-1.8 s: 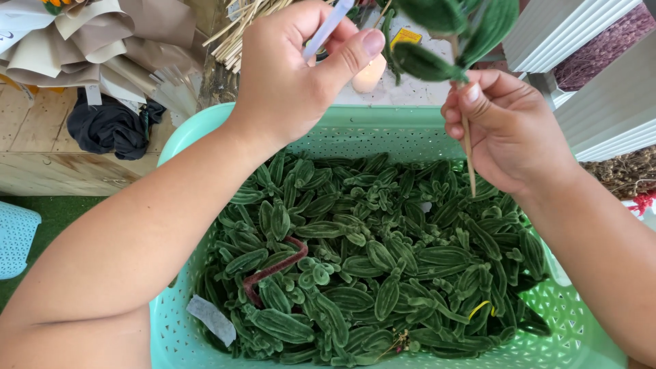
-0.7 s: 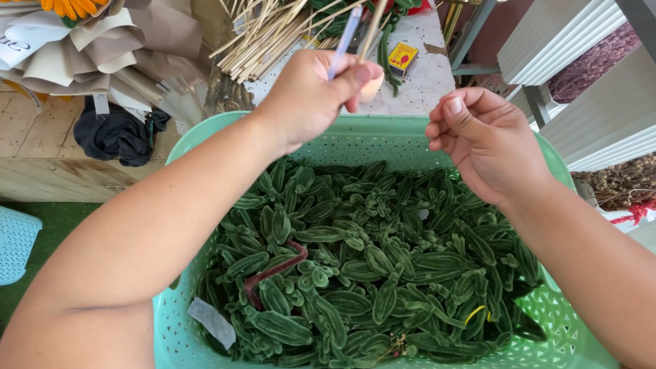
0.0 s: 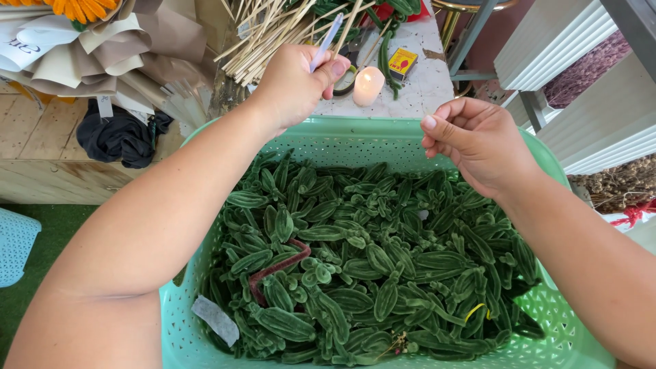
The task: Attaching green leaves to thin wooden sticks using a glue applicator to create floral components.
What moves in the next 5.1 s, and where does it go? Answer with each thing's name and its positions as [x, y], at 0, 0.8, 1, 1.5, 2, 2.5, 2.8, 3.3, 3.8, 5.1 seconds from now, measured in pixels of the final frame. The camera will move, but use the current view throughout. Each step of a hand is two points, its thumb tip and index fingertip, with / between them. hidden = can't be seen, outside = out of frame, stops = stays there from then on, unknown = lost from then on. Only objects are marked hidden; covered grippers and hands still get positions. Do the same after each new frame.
translucent glue stick: [327, 43] [335, 52] [325, 37] [328, 8] outside outside [336, 14] [336, 16] [326, 42] [333, 72]
wooden stick with several green leaves: [351, 21] [364, 24] [357, 3] outside hidden hidden hidden hidden hidden hidden
left hand: [344, 61]/[329, 92] [349, 71]/[334, 100] [338, 54]/[344, 55] outside unknown
right hand: [427, 124]/[436, 123] [424, 132]/[424, 119] [425, 124]/[424, 125] [426, 133]/[428, 129] [424, 130]/[427, 135] [435, 120]/[447, 129] [433, 119]/[449, 128] [429, 128]/[425, 133] [448, 105]/[442, 127] [437, 119]/[446, 118]

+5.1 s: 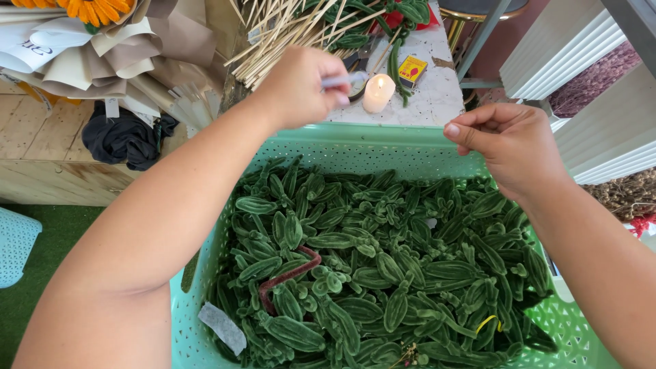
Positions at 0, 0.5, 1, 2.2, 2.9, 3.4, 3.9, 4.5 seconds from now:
translucent glue stick: [343, 80] [366, 193] [372, 149] [284, 67] [278, 41] [359, 71] [358, 80] [356, 83]
thin wooden skewer: hidden hidden hidden hidden hidden [410, 131] [430, 145] [439, 149]
left hand: [344, 103]/[346, 103] [330, 190]/[337, 196] [357, 179]/[370, 169] [279, 88]/[259, 92] [256, 62]/[233, 67] [355, 118]/[347, 112] [323, 89]/[349, 71] [332, 89]/[352, 82]
right hand: [447, 129]/[456, 127] [448, 124]/[440, 128] [427, 151]/[437, 153] [428, 146]/[438, 155] [433, 145]/[431, 174] [431, 162]/[455, 118] [440, 157]/[429, 160] [443, 155]/[437, 162]

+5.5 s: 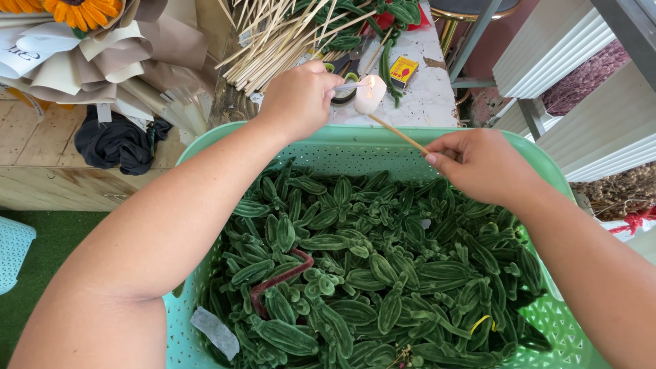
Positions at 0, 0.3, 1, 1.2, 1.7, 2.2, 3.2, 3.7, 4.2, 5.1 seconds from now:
translucent glue stick: [350, 86] [349, 85] [347, 89] [348, 87] [350, 91] [368, 93] [376, 103] [381, 96] [390, 138] [353, 118]
thin wooden skewer: [430, 156] [432, 160] [439, 180] [386, 212] [440, 172] [440, 176] [435, 173] [433, 173] [445, 166] [440, 175]
left hand: [325, 91]/[343, 87] [325, 92]/[344, 89] [325, 92]/[342, 85] [326, 92]/[343, 85] [334, 98]/[348, 88] [350, 93]/[353, 102] [368, 106]/[371, 107] [374, 98]/[382, 99] [391, 185]/[374, 171] [365, 137]/[360, 139]
right hand: [433, 159]/[425, 163] [432, 163]/[424, 164] [421, 172]/[413, 176] [393, 210]/[380, 215] [424, 158]/[412, 143] [423, 162]/[409, 147] [422, 158]/[407, 141] [421, 158]/[407, 139] [434, 146]/[423, 129] [431, 160]/[411, 140]

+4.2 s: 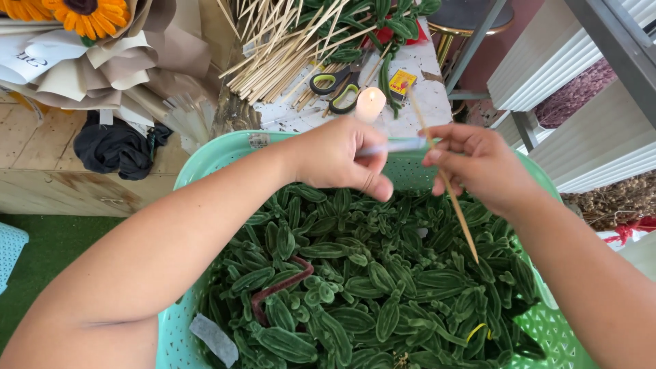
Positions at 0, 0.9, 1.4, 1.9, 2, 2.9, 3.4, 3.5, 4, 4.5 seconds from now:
translucent glue stick: [390, 147] [355, 127] [374, 134] [376, 135] [379, 129] [327, 61] [322, 54] [326, 58] [357, 83] [366, 93]
thin wooden skewer: [443, 174] [438, 184] [446, 190] [444, 173] [442, 167] [438, 179] [430, 190] [431, 190] [435, 192] [436, 195]
fuzzy green leaf: hidden [379, 119] [370, 156] [383, 159] [386, 156] [366, 120] [358, 113] [359, 113] [358, 112] [354, 121]
left hand: [390, 193]/[374, 179] [366, 146]/[361, 148] [385, 168]/[392, 157] [383, 169]/[403, 145] [389, 164]/[404, 142] [365, 118]/[367, 102] [359, 106]/[360, 95] [360, 105]/[361, 95] [365, 112]/[367, 96] [372, 145]/[372, 108]
right hand: [432, 155]/[422, 138] [429, 168]/[410, 149] [435, 146]/[410, 168] [407, 171]/[402, 164] [407, 169]/[402, 161] [430, 151]/[396, 147] [410, 170]/[385, 168] [409, 169]/[385, 166] [408, 169]/[386, 172] [411, 178]/[395, 183]

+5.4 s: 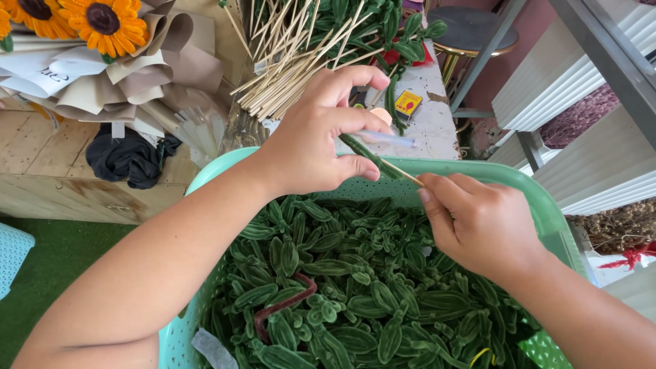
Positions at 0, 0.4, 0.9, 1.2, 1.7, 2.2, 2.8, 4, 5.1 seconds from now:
translucent glue stick: [384, 137] [381, 153] [395, 178] [402, 183] [402, 160] [374, 142] [341, 220] [350, 120] [358, 119]
thin wooden skewer: [451, 203] [482, 200] [493, 201] [519, 208] [520, 200] [510, 194] hidden [480, 222] [472, 216]
fuzzy green leaf: [365, 153] [374, 158] [375, 172] [383, 178] [392, 173] [396, 175] [422, 142] [436, 112] [435, 107]
left hand: [379, 180]/[390, 138] [388, 170]/[376, 143] [393, 158]/[388, 164] [408, 177]/[397, 179] [402, 198]/[405, 168] [385, 188]/[381, 166] [307, 225]/[312, 215] [343, 119]/[330, 137] [330, 131]/[351, 111]
right hand: [428, 194]/[419, 185] [447, 182]/[429, 169] [417, 196]/[438, 160] [437, 191]/[435, 185] [439, 182]/[442, 186] [439, 182]/[444, 185] [460, 166]/[461, 151] [454, 155]/[456, 152] [453, 160]/[457, 140]

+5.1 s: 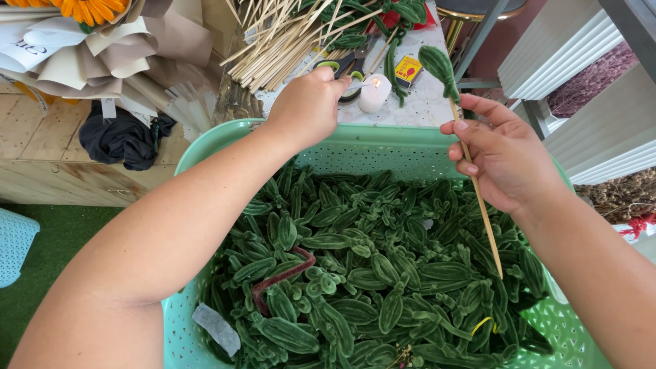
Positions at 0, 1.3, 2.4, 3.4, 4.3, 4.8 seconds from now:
translucent glue stick: [357, 86] [358, 87] [359, 86] [419, 112] [415, 112] [420, 122]
thin wooden skewer: [476, 184] [475, 183] [479, 178] [467, 182] [453, 169] [450, 162]
fuzzy green leaf: [439, 69] [434, 67] [438, 62] [406, 75] [400, 52] [405, 38]
left hand: [327, 101]/[348, 79] [330, 100]/[350, 79] [330, 101]/[350, 80] [400, 111]/[402, 108] [401, 115]/[398, 113] [405, 126]/[382, 156]
right hand: [457, 126]/[461, 105] [454, 125]/[462, 117] [459, 124]/[452, 105] [444, 137]/[439, 129] [438, 145]/[439, 135] [441, 141]/[443, 133]

